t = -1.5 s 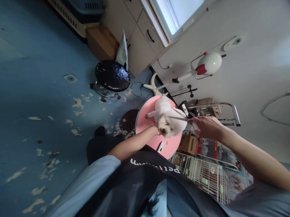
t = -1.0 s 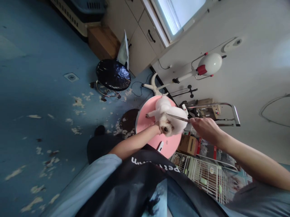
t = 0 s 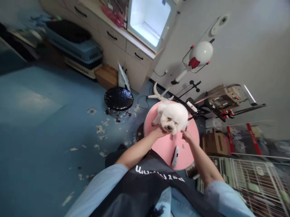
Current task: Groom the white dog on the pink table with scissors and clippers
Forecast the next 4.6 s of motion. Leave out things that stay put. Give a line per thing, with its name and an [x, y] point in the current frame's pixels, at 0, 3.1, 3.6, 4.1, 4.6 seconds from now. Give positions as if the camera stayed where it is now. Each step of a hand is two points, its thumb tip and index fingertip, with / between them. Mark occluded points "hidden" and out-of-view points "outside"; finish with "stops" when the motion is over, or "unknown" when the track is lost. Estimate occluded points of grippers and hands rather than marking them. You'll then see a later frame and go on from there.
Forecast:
metal grooming scissors: hidden hidden [167, 135] [169, 141] [168, 137]
metal grooming comb: hidden hidden [167, 141] [193, 147] [193, 142]
right hand: [181, 129]/[181, 132] [173, 127]/[170, 128] [170, 134]/[168, 130] [175, 134]/[168, 133] [174, 130]/[170, 131]

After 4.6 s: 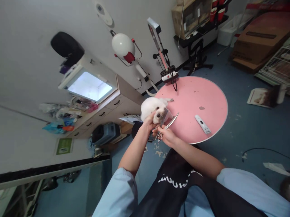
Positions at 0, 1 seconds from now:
metal grooming comb: [172, 121] [186, 132]
right hand: [155, 128]/[158, 129] [158, 134]/[161, 131]

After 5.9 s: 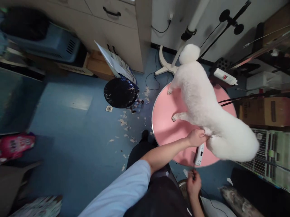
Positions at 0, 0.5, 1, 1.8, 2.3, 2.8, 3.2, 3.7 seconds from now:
white fluffy dog: hidden hidden [223, 116] [231, 121] [263, 134] outside outside outside
metal grooming scissors: [194, 169] [195, 162] [165, 146] [184, 147] [184, 146] [199, 175] [211, 198] outside
right hand: [190, 173]/[190, 171] [198, 164]/[196, 162] [173, 148]/[170, 144] [186, 154]/[183, 149] [187, 154]/[186, 148] [206, 183]/[207, 173] outside/[231, 210] outside

